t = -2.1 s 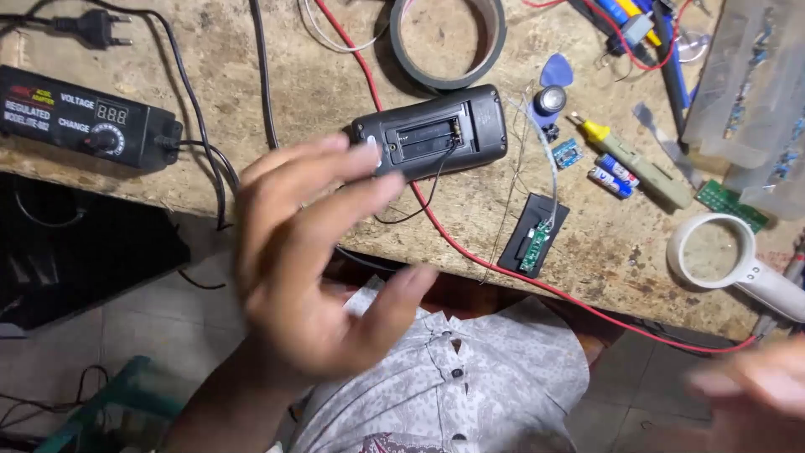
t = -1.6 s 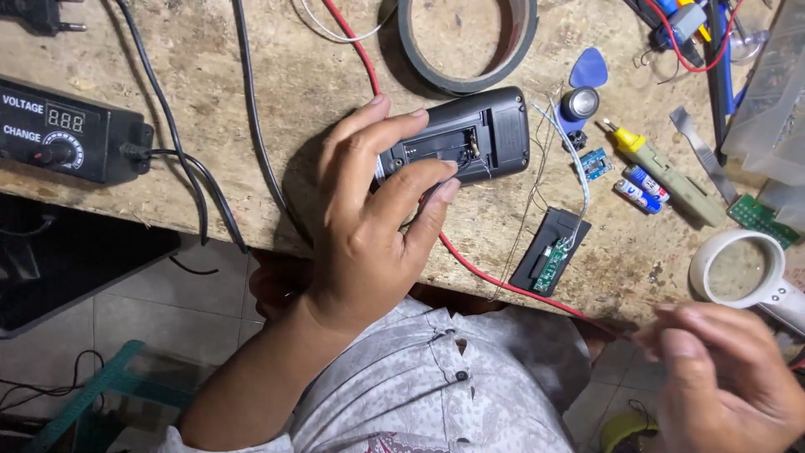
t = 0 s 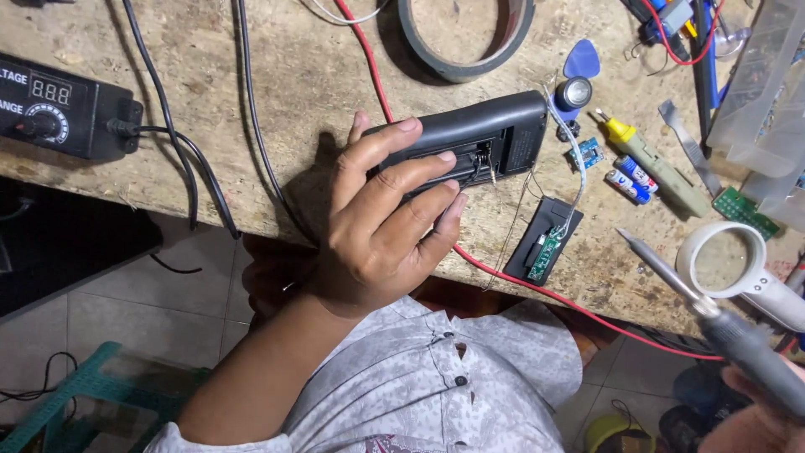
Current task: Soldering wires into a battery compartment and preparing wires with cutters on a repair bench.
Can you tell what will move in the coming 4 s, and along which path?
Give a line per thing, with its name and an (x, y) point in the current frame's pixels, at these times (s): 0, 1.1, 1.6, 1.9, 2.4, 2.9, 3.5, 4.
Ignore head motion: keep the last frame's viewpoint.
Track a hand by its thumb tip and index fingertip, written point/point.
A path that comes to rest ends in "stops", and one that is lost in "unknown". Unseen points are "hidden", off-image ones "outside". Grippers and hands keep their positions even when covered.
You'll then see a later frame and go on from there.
black handheld device with open battery compartment: (455, 146) (459, 153) (460, 156) (458, 154) (446, 139) (454, 155) (476, 162) (470, 155)
grey-handled soldering iron: (729, 333) (604, 278) (601, 272) (604, 270) (719, 305) (760, 302) (781, 304) (756, 140)
thin black wire: hidden (330, 204) (328, 204) (327, 203) (305, 144) (276, 65) (255, 100) (255, 100)
thin silver solder wire: (517, 214) (517, 214) (517, 214) (517, 214) (517, 214) (517, 214) (517, 214) (548, 188)
left hand: (455, 196)/(456, 194) (463, 213)/(459, 211) (464, 214)/(459, 212) (462, 216)/(459, 210) (423, 176)/(425, 166) (292, 34)/(268, 30) (438, 220)/(414, 132) (560, 203)/(523, 202)
right hand: (733, 388)/(745, 344) (655, 338)/(669, 311) (655, 340)/(674, 312) (661, 335)/(678, 313) (780, 407)/(793, 353) outside outside (590, 238)/(675, 233)

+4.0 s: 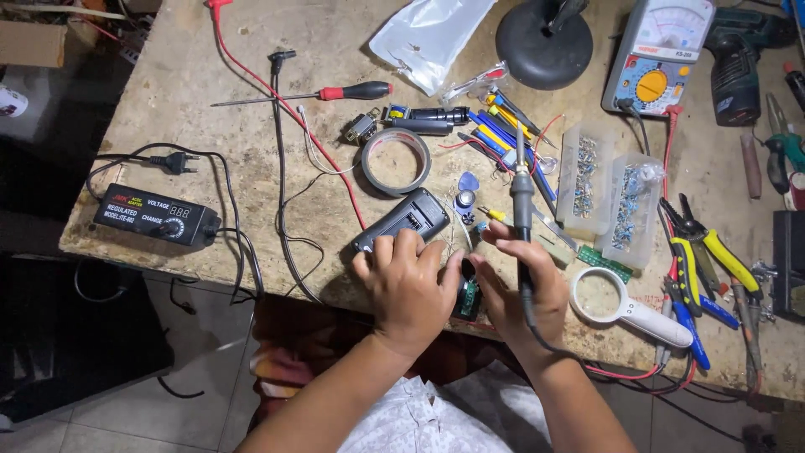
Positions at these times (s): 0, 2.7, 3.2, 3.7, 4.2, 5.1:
grey-handled soldering iron: (522, 201) (587, 369) (574, 367) (560, 364) (517, 334) (506, 327)
thin silver solder wire: (452, 244) (397, 227) (397, 230) (395, 227) (401, 222) (402, 220)
left hand: (459, 251)/(440, 255) (386, 236)/(389, 226) (391, 235)/(392, 233) (387, 228)/(384, 233) (395, 219)/(396, 224) (395, 220)/(397, 230)
right hand: (473, 265)/(501, 249) (629, 413)/(633, 378) unknown

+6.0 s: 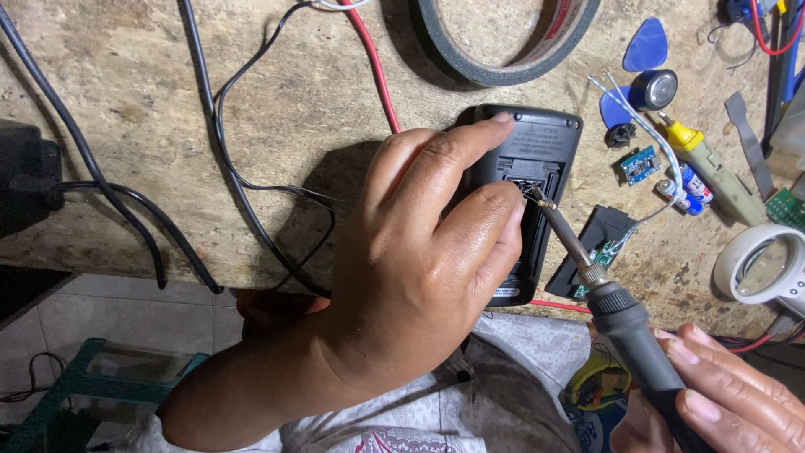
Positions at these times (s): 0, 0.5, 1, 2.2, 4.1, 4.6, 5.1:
grey-handled soldering iron: (621, 316) (621, 318) (623, 318) (624, 320) (692, 321) (725, 315) outside
thin silver solder wire: (525, 194) (331, 206) (339, 206) (345, 204) hidden hidden hidden
left hand: (514, 193)/(505, 203) (489, 212)/(515, 185) (496, 208)/(512, 201) (505, 205)/(511, 191) (453, 158)/(368, 97) (674, 265)/(673, 232) (669, 61)/outside
right hand: outside/(679, 390) outside/(677, 378) (689, 423)/(674, 358) (667, 451)/(679, 380) (655, 250)/(686, 231) unknown

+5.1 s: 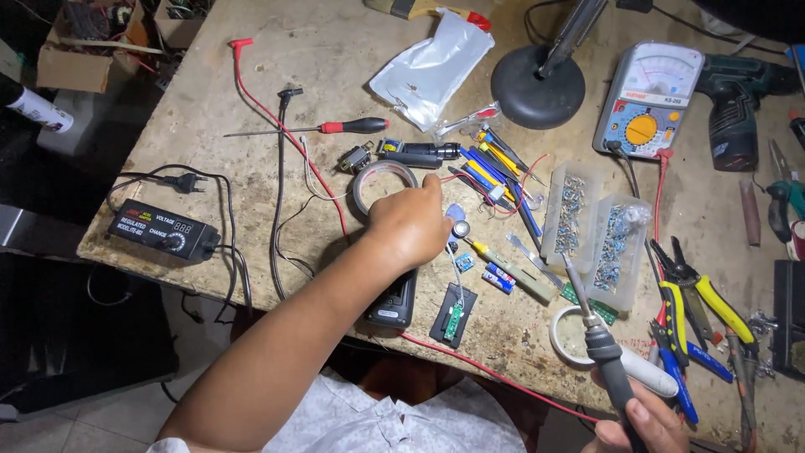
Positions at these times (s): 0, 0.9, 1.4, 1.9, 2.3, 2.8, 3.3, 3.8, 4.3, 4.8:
grey-handled soldering iron: (605, 351) (629, 373) (605, 362) (582, 352) (521, 337) (485, 311) (497, 318) stops
black battery cover with green circuit board and white wires: (453, 316) (438, 321) (439, 326) (435, 321) (445, 330) (438, 331) (443, 336) stops
left hand: (452, 219)/(429, 187) (421, 299)/(415, 285) (392, 282)/(395, 271) (389, 275)/(375, 265) (389, 266)/(374, 258) (381, 271)/(373, 262) (379, 294)/(369, 281) (371, 281)/(376, 279) (378, 281)/(385, 274) (384, 266)/(385, 266)
right hand: (618, 438)/(632, 402) (634, 432)/(615, 396) unknown

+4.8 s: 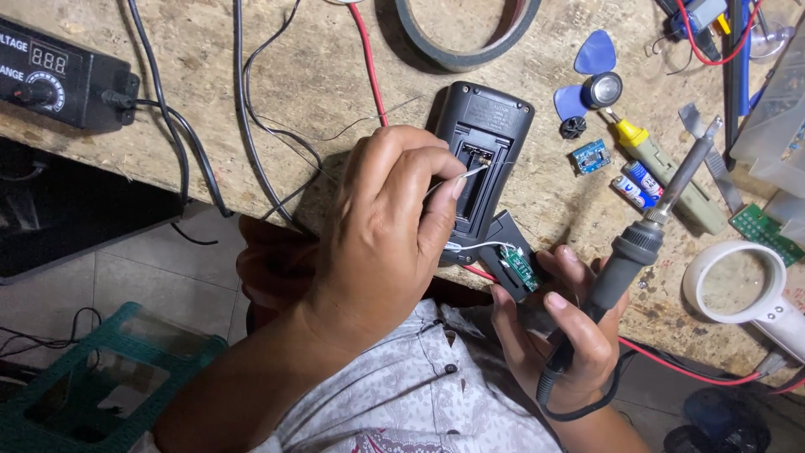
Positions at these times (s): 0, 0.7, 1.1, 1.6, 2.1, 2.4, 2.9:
grey-handled soldering iron: (629, 258) (763, 309) (629, 306) (584, 298) (570, 281) (568, 277) (561, 272)
black battery cover with green circuit board and white wires: (512, 258) (517, 251) (516, 250) (511, 252) (503, 251) (496, 250) (492, 248)
right hand: (503, 300)/(552, 307) (728, 413)/(689, 338) (690, 403)/(701, 356) (625, 375)/(640, 361) (590, 360)/(621, 348) (583, 364)/(618, 349) (574, 360)/(608, 338)

